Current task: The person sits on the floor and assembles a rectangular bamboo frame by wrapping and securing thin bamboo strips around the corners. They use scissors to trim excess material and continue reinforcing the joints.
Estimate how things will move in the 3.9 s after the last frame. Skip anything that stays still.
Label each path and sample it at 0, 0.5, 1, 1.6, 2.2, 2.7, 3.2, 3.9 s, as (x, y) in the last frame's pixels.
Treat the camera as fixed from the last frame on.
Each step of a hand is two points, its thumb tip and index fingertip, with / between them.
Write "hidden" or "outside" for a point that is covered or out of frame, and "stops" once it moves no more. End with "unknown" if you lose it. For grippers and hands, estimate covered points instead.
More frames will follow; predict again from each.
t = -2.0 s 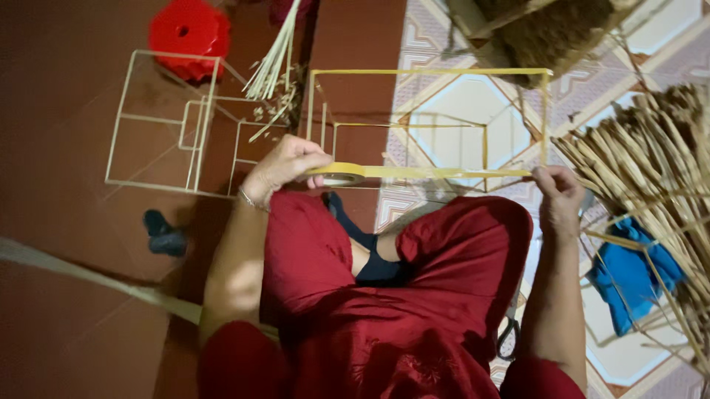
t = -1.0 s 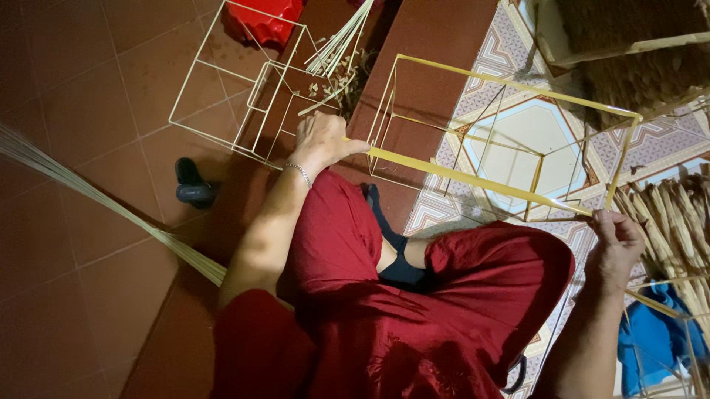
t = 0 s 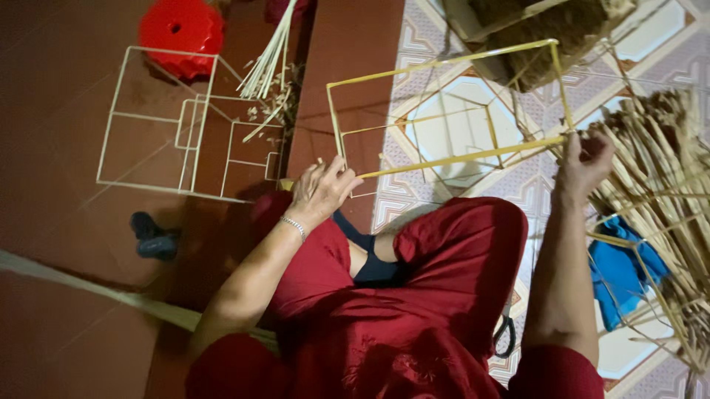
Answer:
roll of yellow tape: (293, 186) (296, 175) (297, 176) (302, 179) (313, 182) stops
left hand: (359, 183)/(347, 181) (354, 178)/(351, 177) (360, 183)/(353, 178) (366, 189)/(355, 185) (375, 192)/(367, 191) stops
right hand: (576, 134)/(591, 133) (485, 147)/(481, 149) (494, 143)/(489, 142) (555, 132)/(544, 134) (454, 164)/(454, 157) (449, 163)/(440, 164) (453, 154)/(447, 155) (449, 162)/(452, 151)

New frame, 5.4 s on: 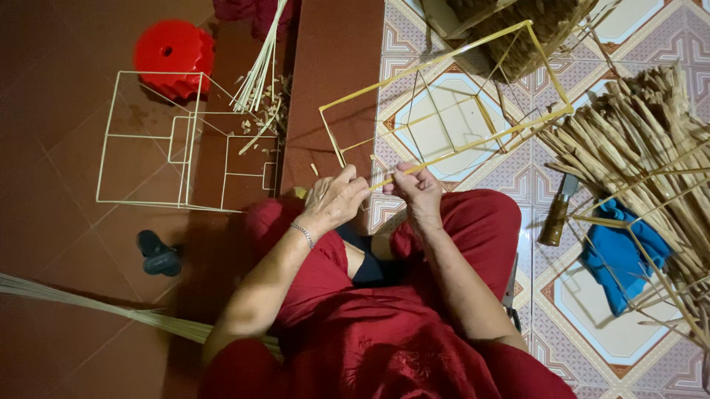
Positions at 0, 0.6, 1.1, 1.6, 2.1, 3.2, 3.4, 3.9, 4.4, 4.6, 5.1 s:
rectangular box frame with yellow-taped edges: (444, 111) (447, 111) (449, 114) (450, 115) (446, 113) (406, 55) (416, 64) (434, 86) (441, 92) (444, 89) (448, 89)
roll of yellow tape: (302, 194) (307, 195) (343, 204) (347, 210) (351, 212) (422, 100) (445, 115) (432, 126) (338, 135) (315, 135) (303, 132)
left hand: (369, 192)/(359, 194) (372, 193)/(363, 192) (354, 211)/(345, 187) (355, 195)/(353, 194) (357, 195)/(349, 195) (379, 119)/(400, 98) (413, 100)/(441, 101) (443, 96)/(440, 113) (346, 113)/(344, 121) (331, 119)/(314, 122) (337, 123)/(294, 115)
right hand: (398, 175)/(399, 169) (380, 182)/(383, 178) (388, 178)/(393, 173) (391, 180)/(399, 171) (365, 191)/(368, 182) (520, 52)/(516, 56) (533, 84)/(531, 85) (537, 118)/(536, 128) (545, 123)/(544, 131) (548, 124)/(550, 133) (552, 123)/(554, 132)

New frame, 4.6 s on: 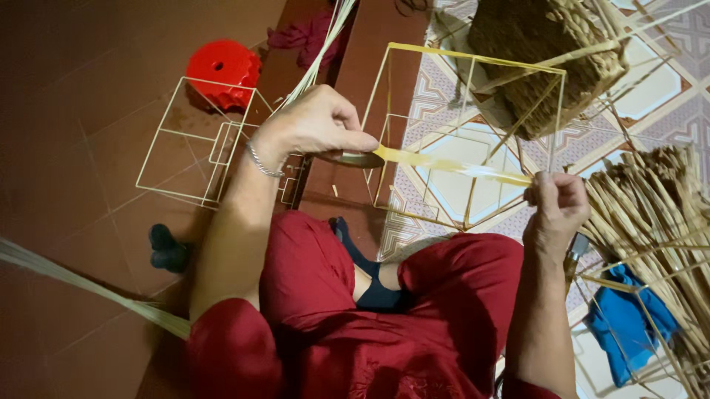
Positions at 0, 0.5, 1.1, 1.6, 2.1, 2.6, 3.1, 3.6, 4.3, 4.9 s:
rectangular box frame with yellow-taped edges: (464, 133) (466, 135) (465, 135) (463, 131) (474, 136) (474, 137) (477, 136) (474, 137) (470, 138) (493, 123)
roll of yellow tape: (349, 155) (334, 153) hidden hidden hidden hidden hidden (377, 186) (364, 210) (400, 196)
left hand: (367, 143)/(350, 144) (366, 150)/(329, 137) (371, 156)/(368, 149) (374, 152)/(368, 146) (401, 186)/(400, 179) (403, 185)/(396, 180) (406, 188)/(399, 185) (392, 193)/(389, 138) (336, 202)/(348, 212) (385, 199)/(386, 210)
right hand: (548, 176)/(550, 184) (552, 175)/(553, 183) (549, 173)/(556, 171) (530, 167)/(529, 158) (486, 180)/(494, 168) (462, 186)/(474, 165) (453, 179)/(460, 178) (400, 185)/(403, 179) (402, 182)/(410, 182) (438, 146)/(443, 148)

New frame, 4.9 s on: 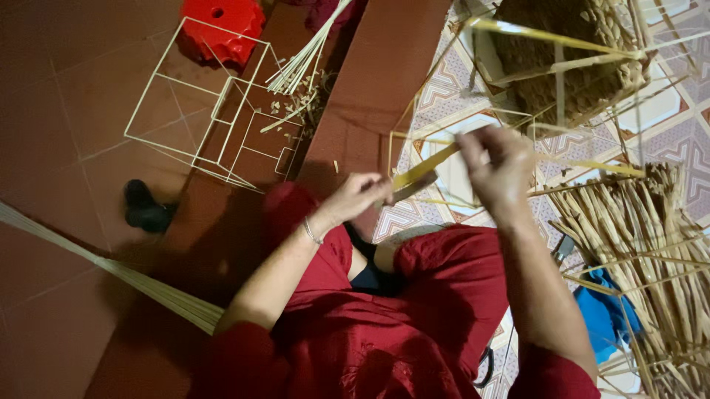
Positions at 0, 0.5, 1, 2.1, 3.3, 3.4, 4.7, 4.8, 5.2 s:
rectangular box frame with yellow-taped edges: (521, 120) (433, 140) (429, 152) (454, 153) (453, 152) (457, 151) (446, 152) stops
roll of yellow tape: (408, 184) (472, 189) (422, 196) (309, 173) (294, 166) (302, 167) (324, 203) stops
left hand: (393, 185)/(391, 196) (454, 182)/(470, 181) (442, 196)/(435, 202) (333, 166)/(310, 160) (335, 169)/(345, 169) (348, 180)/(348, 181) (376, 222)/(371, 219) stops
right hand: (460, 137)/(465, 140) (560, 182)/(555, 186) (526, 205)/(529, 203) (547, 206)/(549, 210) (549, 197)/(551, 199) (556, 190)/(557, 191) (467, 186)/(472, 180) (456, 188)/(460, 182) (437, 195)/(440, 187)

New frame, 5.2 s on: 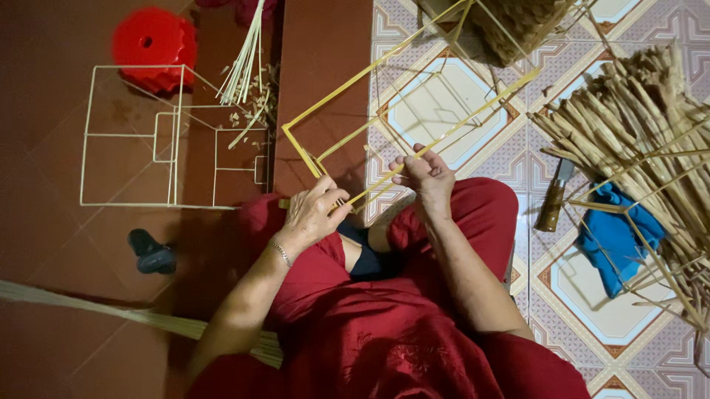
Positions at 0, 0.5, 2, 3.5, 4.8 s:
rectangular box frame with yellow-taped edges: (410, 105) (412, 107) (408, 112) (389, 129) (407, 113)
large black-handled scissors: (502, 317) (502, 317) hidden (513, 287) (382, 254)
left hand: (349, 205)/(345, 200) (349, 207)/(343, 209) (349, 212)/(339, 208) (340, 208)/(323, 181) (343, 206)/(342, 204)
right hand: (409, 157)/(414, 146) (374, 187)/(378, 172) (524, 79)/(510, 86) (495, 305)/(510, 303) (428, 265)/(413, 251)

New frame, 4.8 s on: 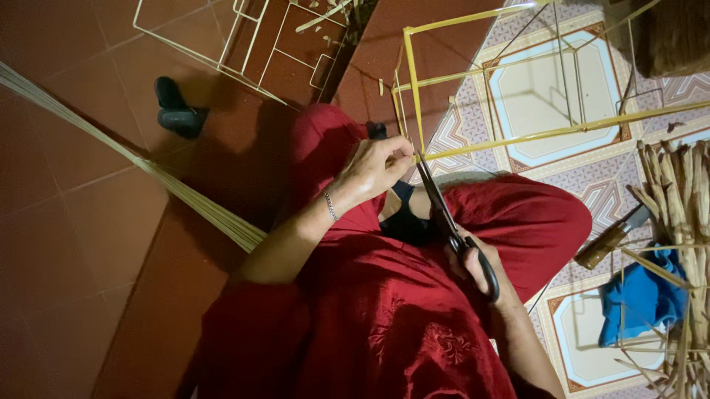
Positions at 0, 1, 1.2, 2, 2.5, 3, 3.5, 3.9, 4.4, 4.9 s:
rectangular box frame with yellow-taped edges: (538, 86) (553, 83) (546, 81) (552, 81) (564, 47) (612, 31) (622, 9) (679, 12) (659, 10) outside
roll of yellow tape: hidden hidden hidden (544, 127) (511, 66) (438, 115) (513, 104) (526, 95) (494, 99) (519, 71)
large black-handled scissors: (453, 231) (598, 283) (592, 301) (563, 378) stops
left hand: (410, 160)/(407, 156) (422, 185)/(420, 182) (426, 176)/(424, 177) (632, 72)/(620, 72) outside (460, 80)/(467, 77) (513, 87)/(531, 83) (522, 86)/(546, 77) (456, 159)/(483, 109) (498, 166)/(512, 113)
right hand: (468, 253)/(447, 231) (573, 296)/(607, 280) (574, 306)/(592, 301) (553, 256)/(567, 243) (647, 177)/(617, 176) outside/(675, 140) outside (545, 114)/(567, 88) (576, 60)/(572, 61) (636, 3)/(627, 18)

